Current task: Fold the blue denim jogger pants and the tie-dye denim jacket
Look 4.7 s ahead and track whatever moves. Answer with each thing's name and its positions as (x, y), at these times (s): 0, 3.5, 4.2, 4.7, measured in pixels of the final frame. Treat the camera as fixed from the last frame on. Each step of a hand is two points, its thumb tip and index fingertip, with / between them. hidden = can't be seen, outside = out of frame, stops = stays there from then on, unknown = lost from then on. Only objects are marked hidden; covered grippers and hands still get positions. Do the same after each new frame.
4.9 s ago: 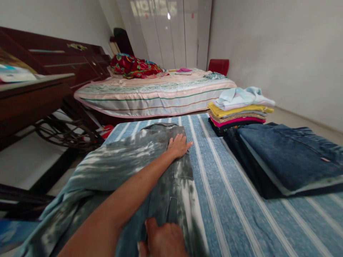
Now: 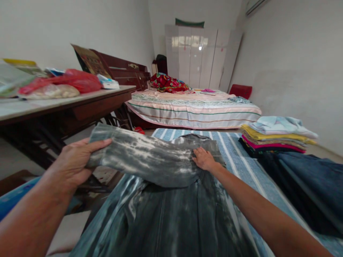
gray tie-dye denim jacket: (174, 187) (172, 180) (176, 180) (179, 179)
right hand: (193, 159)/(193, 153) (203, 140)/(203, 140) (202, 141)/(204, 140) (197, 157)/(196, 150)

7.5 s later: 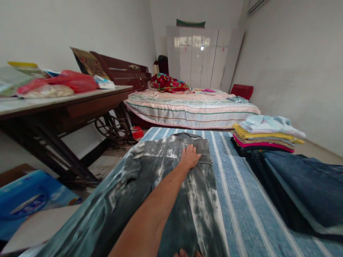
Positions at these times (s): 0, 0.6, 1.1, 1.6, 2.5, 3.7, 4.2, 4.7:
gray tie-dye denim jacket: (163, 178) (163, 188) (163, 188) (163, 188) (163, 188) (157, 201) (159, 196) (155, 201)
left hand: (200, 154)/(196, 149) (201, 152)/(196, 148) (201, 189)/(194, 175) (198, 205)/(190, 188) (189, 248)/(179, 218) outside outside outside

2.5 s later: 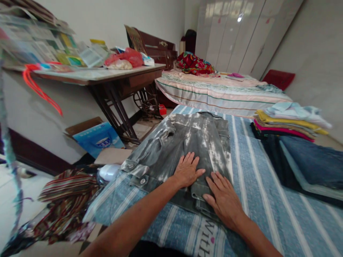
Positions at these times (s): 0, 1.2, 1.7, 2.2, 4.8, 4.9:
gray tie-dye denim jacket: (189, 146) (184, 148) (183, 148) (181, 150) (204, 149) (204, 150)
left hand: (205, 170)/(198, 159) (124, 186)/(123, 183) (125, 187)/(125, 187) (135, 179)/(130, 177) (183, 188)/(190, 185) (183, 191)/(190, 189)
right hand: (204, 194)/(206, 179) (141, 177)/(142, 172) (124, 177)/(124, 165) (157, 116)/(152, 108) (313, 95)/(302, 100) unknown

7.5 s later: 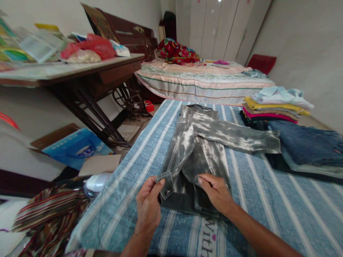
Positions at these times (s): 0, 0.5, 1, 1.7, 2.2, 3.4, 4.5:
left hand: (165, 180)/(164, 180) (175, 187)/(174, 183) (181, 194)/(186, 195) (178, 196)/(181, 180) (176, 187)/(178, 188) (183, 203)/(186, 195) (179, 194)/(183, 191)
right hand: (199, 180)/(196, 186) (191, 201)/(186, 192) (193, 204)/(187, 192) (192, 199)/(188, 191) (190, 198)/(185, 179) (195, 207)/(188, 196) (193, 206)/(183, 197)

